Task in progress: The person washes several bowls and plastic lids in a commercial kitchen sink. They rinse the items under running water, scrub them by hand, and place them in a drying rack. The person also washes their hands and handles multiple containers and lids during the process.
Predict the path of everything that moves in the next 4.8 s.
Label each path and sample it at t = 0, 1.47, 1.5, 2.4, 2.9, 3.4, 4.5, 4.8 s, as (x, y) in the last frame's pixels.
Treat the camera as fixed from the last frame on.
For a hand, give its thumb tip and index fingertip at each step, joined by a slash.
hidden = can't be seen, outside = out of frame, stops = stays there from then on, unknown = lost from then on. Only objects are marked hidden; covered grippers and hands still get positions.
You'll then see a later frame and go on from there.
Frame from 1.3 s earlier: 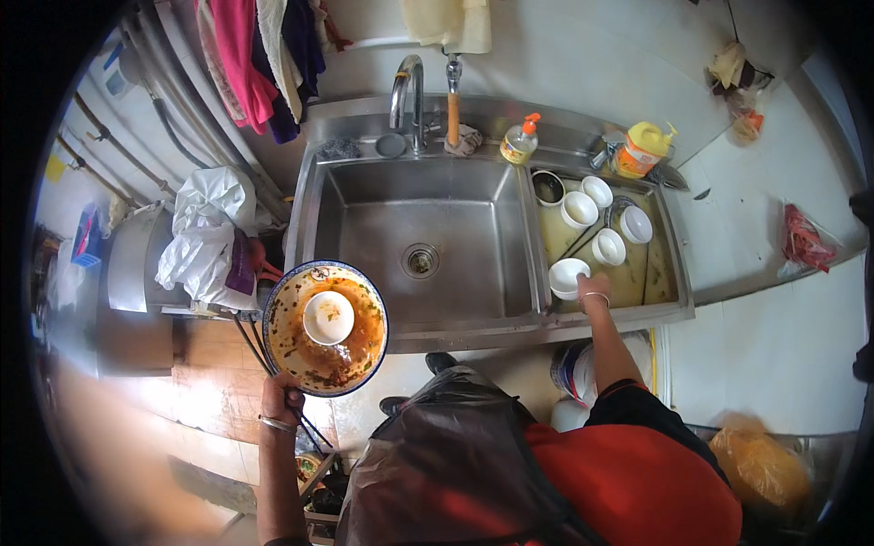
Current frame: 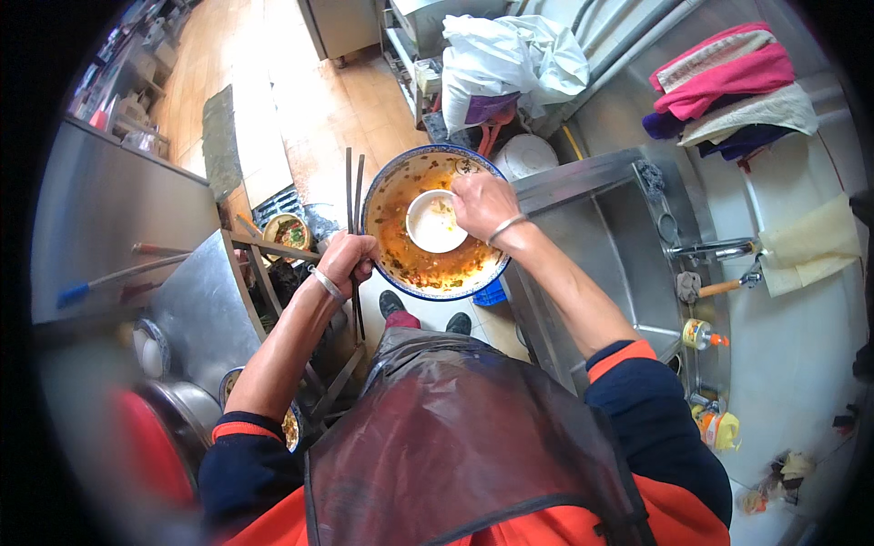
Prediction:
large blue-rimmed bowl with orange sauce: (440, 222) (459, 242) (445, 244) (263, 259) (240, 300) (258, 322) (286, 338) (286, 334)
black chopsticks: (354, 243) (368, 242) (354, 250) (241, 334) (268, 376) (246, 394) (348, 360) (344, 346)
left hand: (376, 251)/(368, 251) (385, 261)/(383, 262) (378, 264)/(377, 265) (252, 319)/(247, 326) (253, 343)/(265, 347) (234, 361)/(252, 368) (322, 351)/(332, 354) (317, 351)/(328, 349)
right hand: (459, 198)/(464, 196) (441, 205)/(456, 161) (416, 216)/(428, 172) (299, 229)/(313, 226) (269, 260)/(276, 262) (242, 282)/(248, 281) (265, 297)/(250, 283) (251, 317)/(246, 329)

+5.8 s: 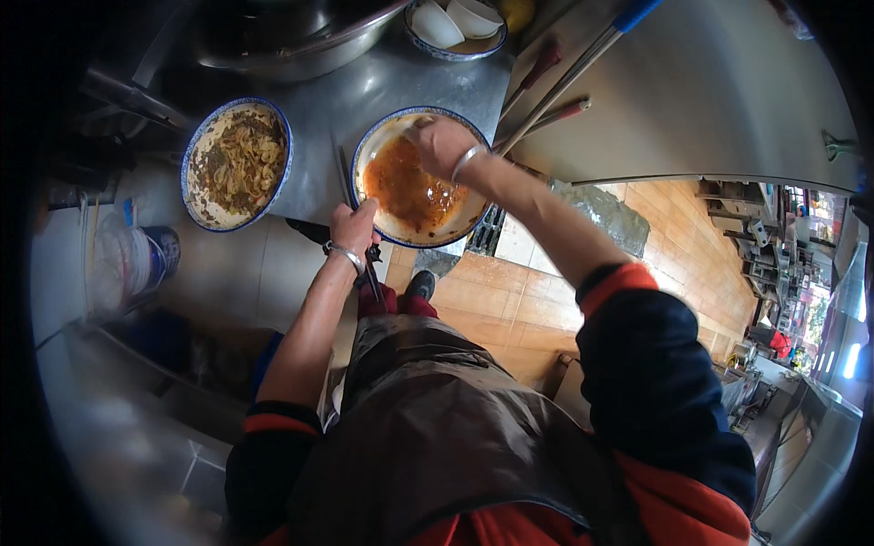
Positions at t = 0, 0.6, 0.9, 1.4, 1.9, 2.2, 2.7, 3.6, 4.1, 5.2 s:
large blue-rimmed bowl with orange sauce: (421, 177) (415, 171) (420, 166) (430, 186) (515, 177) (549, 193) (476, 168) (423, 145) (470, 128) (438, 85)
black chopsticks: (361, 229) (353, 219) (346, 226) (251, 404) (205, 438) hidden hidden hidden hidden hidden
large blue-rimmed bowl with noodle leftovers: (236, 164) (236, 164) (236, 164) (236, 164) (236, 164) (236, 164) (236, 164) (253, 168) (352, 174) (423, 176)
left hand: (375, 196)/(371, 209) (374, 186)/(372, 202) (373, 190)/(365, 209) (243, 391)/(237, 383) (196, 444)/(194, 440) (164, 449)/(160, 441) (188, 307)/(192, 290) (259, 224)/(273, 216) (349, 231)/(360, 226) (394, 98)/(393, 14)
right hand: (423, 149)/(409, 139) (419, 222)/(421, 219) (444, 187)/(446, 189) (442, 168)/(431, 156) (534, 140)/(530, 141) (572, 171)/(571, 177) (508, 190)/(501, 184) (457, 181)/(450, 179) (528, 156)/(521, 156) (523, 83)/(521, 55)

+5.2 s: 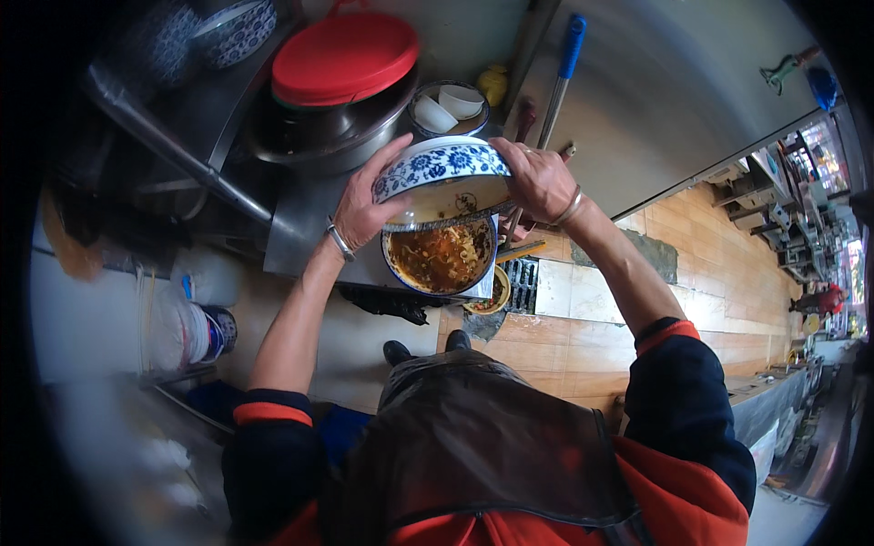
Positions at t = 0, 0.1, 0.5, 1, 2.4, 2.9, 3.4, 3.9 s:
large blue-rimmed bowl with orange sauce: (441, 182) (434, 185) (405, 202) (412, 200) (241, 462) (232, 501) (231, 489) (210, 454)
large blue-rimmed bowl with noodle leftovers: (438, 246) (438, 246) (438, 246) (438, 246) (495, 261) (527, 244) (526, 243) (546, 261)
left hand: (412, 197)/(397, 132) (406, 186)/(395, 138) (361, 183)/(368, 176) (381, 186)/(373, 165) (246, 495)/(241, 474) (231, 513)/(246, 513) (229, 509)/(246, 508) (209, 470)/(215, 465)
right hand: (504, 164)/(495, 143) (489, 149)/(484, 126) (419, 166)/(424, 164) (414, 211)/(411, 202) (521, 246)/(517, 244) (540, 209)/(536, 208) (558, 196)/(556, 199) (594, 238)/(593, 236)

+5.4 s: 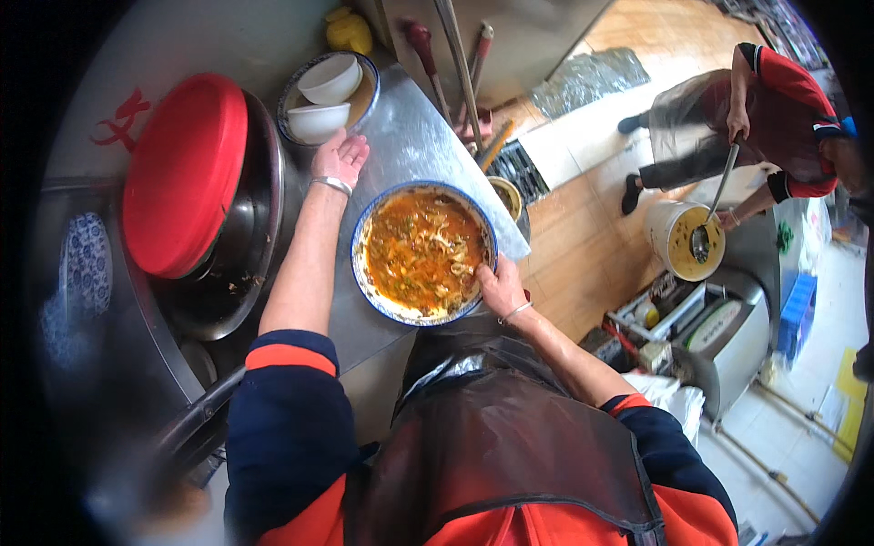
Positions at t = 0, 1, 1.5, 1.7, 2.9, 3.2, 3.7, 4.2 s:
large blue-rimmed bowl with noodle leftovers: (423, 253) (447, 230) (433, 212) (436, 218) (444, 215) (445, 228) (445, 238) (445, 238)
blue floral bowl with pale broth: (328, 100) (328, 100) (328, 100) (328, 100) (328, 100) (328, 100) (326, 105) (348, 144)
small white bowl: (330, 79) (330, 79) (330, 79) (330, 79) (330, 79) (330, 79) (326, 83) (353, 121)
small white bowl: (317, 123) (317, 123) (317, 123) (317, 123) (317, 123) (317, 123) (314, 126) (329, 169)
left hand: (350, 135)/(356, 137) (387, 199)/(387, 191) (381, 238)/(381, 235) (390, 240)/(394, 239) (411, 255)/(419, 239) (360, 181)/(345, 180) (347, 139)/(346, 138) (366, 192)/(362, 191)
right hand: (485, 266)/(482, 258) (502, 213)/(511, 218) (465, 260)/(456, 264) (483, 240)/(480, 246) (489, 211)/(493, 212) (489, 232)/(483, 215) (517, 191)/(519, 179) (381, 122)/(392, 128)

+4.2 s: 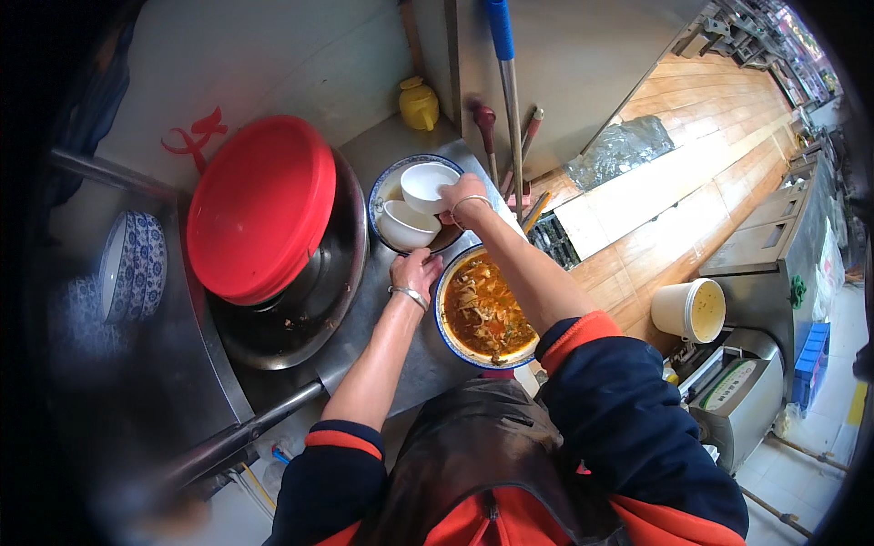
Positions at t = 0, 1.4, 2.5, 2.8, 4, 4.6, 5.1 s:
blue floral bowl with pale broth: (418, 205) (418, 196) (418, 196) (423, 197) (443, 233) (490, 238) (473, 269)
small white bowl: (429, 186) (481, 176) (519, 195) (558, 217) (636, 316) (596, 339) (482, 335)
small white bowl: (407, 227) (455, 200) (531, 214) (560, 228) (629, 325) (591, 349) (481, 355)
left hand: (424, 249)/(419, 247) (457, 215)/(451, 195) (466, 185)/(458, 183) (425, 225)/(417, 237) (393, 253)/(389, 212) (420, 233)/(454, 195) (419, 296)/(427, 250)
right hand: (444, 187)/(452, 194) (480, 196)/(470, 184) (524, 217)/(523, 198) (560, 238)/(556, 210) (622, 326)/(622, 302) (591, 330)/(598, 297) (508, 283)/(508, 267)

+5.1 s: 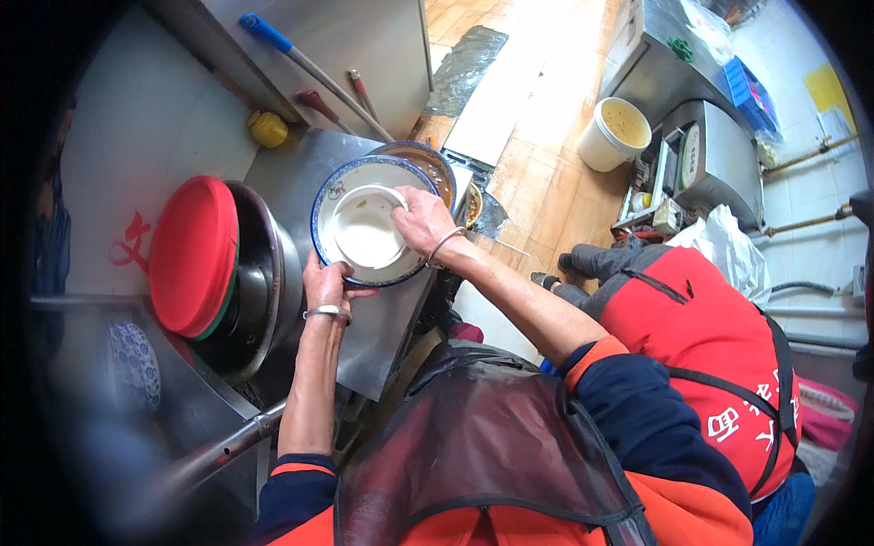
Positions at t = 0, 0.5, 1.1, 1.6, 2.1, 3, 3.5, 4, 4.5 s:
large blue-rimmed bowl with noodle leftovers: (417, 175) (417, 175) (417, 175) (417, 175) (417, 175) (417, 175) (417, 175) (399, 172) (453, 264)
blue floral bowl with pale broth: (374, 221) (447, 280) (565, 367) (613, 532) outside outside hidden hidden hidden
small white bowl: (370, 227) (483, 285) (543, 383) (590, 538) outside outside hidden hidden hidden
small white bowl: (370, 233) (477, 291) (542, 380) (593, 532) outside outside hidden hidden hidden
left hand: (347, 268)/(335, 235) (405, 317)/(407, 279) (532, 350)/(553, 328) (587, 370)/(593, 359) (514, 332)/(533, 336) (474, 335)/(484, 329) (382, 227)/(385, 234) (389, 209)/(396, 195) (411, 299)/(409, 263)
right hand: (399, 206)/(395, 199) (528, 263)/(527, 262) (573, 397)/(573, 396) outside/(588, 545) outside outside outside (572, 479)/(572, 473) (562, 288)/(573, 267)

